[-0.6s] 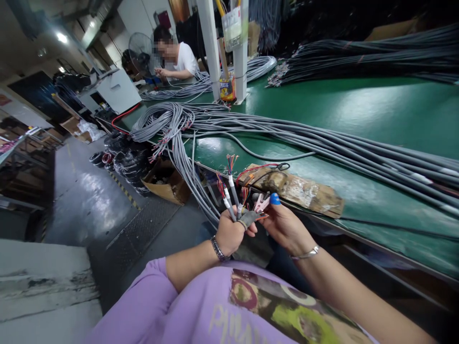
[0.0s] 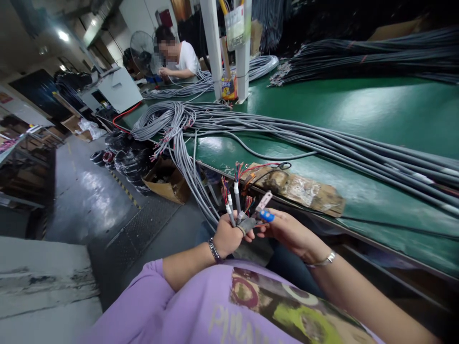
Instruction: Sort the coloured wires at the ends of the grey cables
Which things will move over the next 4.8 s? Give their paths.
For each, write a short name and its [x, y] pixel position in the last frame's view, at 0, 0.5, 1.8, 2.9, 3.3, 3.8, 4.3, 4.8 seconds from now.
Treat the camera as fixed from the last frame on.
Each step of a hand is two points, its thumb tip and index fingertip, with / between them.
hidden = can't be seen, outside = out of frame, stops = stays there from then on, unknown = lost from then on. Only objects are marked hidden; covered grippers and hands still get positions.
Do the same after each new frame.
bunch of grey cables with coloured wire ends: [235, 208] [242, 213] [231, 209] [239, 205] [239, 209] [246, 216] [237, 211] [235, 209]
left hand: [258, 219]/[251, 230] [264, 229]/[254, 237] [255, 221]/[251, 230] [264, 217]/[257, 225] [263, 222]/[255, 234] [268, 230]/[258, 233] [260, 223]/[252, 236] [258, 218]/[254, 227]
right hand: [261, 213]/[259, 220] [261, 216]/[260, 221] [263, 216]/[263, 220] [276, 195]/[258, 206] [263, 219]/[264, 224] [260, 223]/[270, 233] [259, 221]/[259, 217] [267, 200]/[259, 209]

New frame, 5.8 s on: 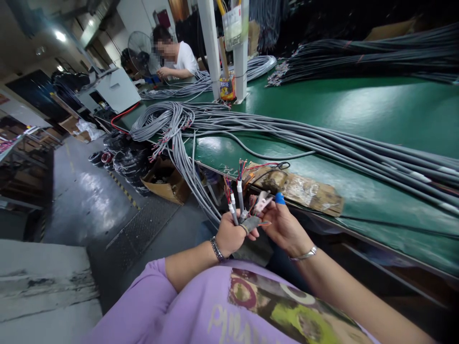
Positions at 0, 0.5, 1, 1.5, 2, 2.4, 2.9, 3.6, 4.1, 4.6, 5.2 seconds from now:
bunch of grey cables with coloured wire ends: [237, 208] [233, 206] [234, 209] [241, 213] [231, 209] [236, 214] [226, 211] [225, 211] [229, 205] [235, 204] [226, 204]
left hand: [260, 217]/[255, 227] [256, 213]/[254, 224] [256, 215]/[253, 225] [265, 228]/[256, 236] [253, 217]/[248, 226] [260, 231]/[254, 240] [250, 219]/[246, 228] [247, 217]/[245, 228] [256, 213]/[251, 222] [261, 213]/[255, 223] [252, 209]/[250, 221]
right hand: [280, 194]/[256, 204] [271, 194]/[259, 202] [275, 193]/[259, 202] [252, 219]/[253, 224] [264, 222]/[259, 220] [252, 223]/[256, 230] [254, 217]/[257, 224] [256, 217]/[258, 225] [269, 199]/[264, 208] unknown

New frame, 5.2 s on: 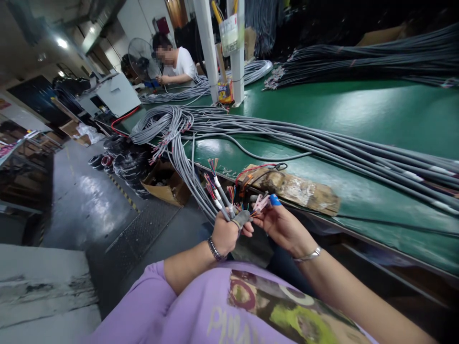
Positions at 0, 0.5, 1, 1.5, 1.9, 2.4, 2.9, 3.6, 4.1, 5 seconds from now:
bunch of grey cables with coloured wire ends: [224, 205] [227, 206] [234, 214] [224, 208] [231, 206] [231, 207] [230, 210] [232, 210] [229, 204] [226, 207]
left hand: [250, 210]/[248, 221] [252, 212]/[249, 223] [259, 227]/[252, 237] [251, 215]/[249, 225] [257, 213]/[253, 225] [257, 214]/[253, 225] [255, 218]/[253, 228] [256, 220]/[252, 233] [256, 213]/[253, 224] [252, 215]/[250, 227]
right hand: [268, 194]/[258, 200] [271, 195]/[260, 204] [254, 222]/[255, 225] [269, 206]/[262, 213] [269, 194]/[258, 202] [270, 193]/[259, 200] [259, 212]/[258, 222] [254, 218]/[255, 224] [268, 196]/[259, 206] [270, 193]/[259, 203]

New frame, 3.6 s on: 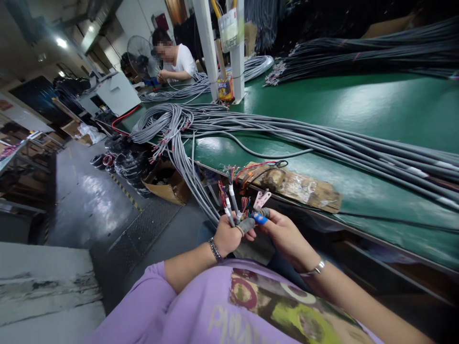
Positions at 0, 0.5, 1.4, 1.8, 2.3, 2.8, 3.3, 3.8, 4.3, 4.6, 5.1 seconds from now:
bunch of grey cables with coloured wire ends: [232, 208] [229, 202] [226, 205] [227, 204] [232, 205] [231, 207] [225, 204] [227, 204] [223, 207] [227, 208] [223, 205]
left hand: [256, 218]/[253, 231] [256, 211]/[253, 222] [252, 213]/[250, 225] [252, 208]/[252, 219] [255, 210]/[254, 220] [255, 213]/[252, 223] [246, 207]/[246, 216] [248, 207]/[246, 216] [245, 211]/[245, 221] [250, 215]/[247, 225] [245, 209]/[244, 219]
right hand: [254, 216]/[256, 222] [268, 193]/[260, 204] [270, 191]/[260, 201] [266, 195]/[261, 205] unknown

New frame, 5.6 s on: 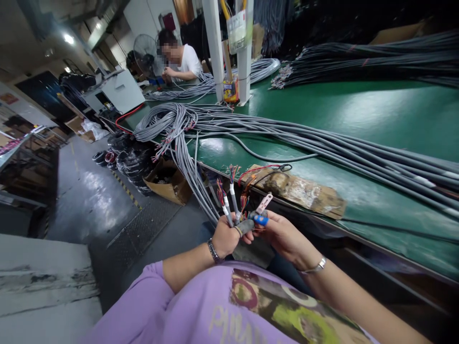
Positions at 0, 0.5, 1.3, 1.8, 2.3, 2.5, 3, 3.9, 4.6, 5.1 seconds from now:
bunch of grey cables with coloured wire ends: [232, 210] [228, 210] [231, 205] [230, 207] [223, 208] [224, 208] [233, 203] [234, 202] [233, 212] [229, 211]
left hand: [254, 219]/[252, 229] [252, 216]/[248, 227] [253, 209]/[251, 219] [252, 212]/[251, 224] [247, 214]/[247, 224] [248, 214]/[246, 224] [258, 217]/[251, 225] [259, 217]/[249, 224] [254, 225]/[248, 234] [252, 225]/[247, 233]
right hand: [254, 218]/[257, 225] [260, 215]/[261, 221] [274, 194]/[260, 199] [278, 197]/[262, 205] [270, 202]/[261, 207] [266, 205]/[261, 209] [270, 191]/[260, 201] [275, 193]/[263, 202] [273, 206]/[268, 212] [259, 211]/[255, 211]

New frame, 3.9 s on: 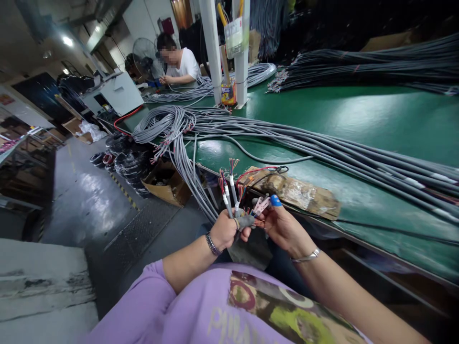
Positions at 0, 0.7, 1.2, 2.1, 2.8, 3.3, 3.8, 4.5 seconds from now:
bunch of grey cables with coloured wire ends: [232, 204] [231, 213] [228, 212] [230, 219] [216, 227] [205, 228] [232, 219] [222, 212]
left hand: [257, 218]/[247, 225] [252, 226]/[246, 235] [250, 226]/[245, 235] [248, 232]/[247, 241] [225, 229]/[233, 238] [219, 231]/[229, 234] [255, 234]/[248, 245] [246, 219]/[242, 233]
right hand: [272, 194]/[261, 204] [270, 207]/[265, 214] [256, 212]/[252, 213] [249, 229]/[247, 228] [255, 248]/[259, 247] [251, 251]/[253, 251] [254, 230]/[257, 234] [251, 224]/[253, 232]

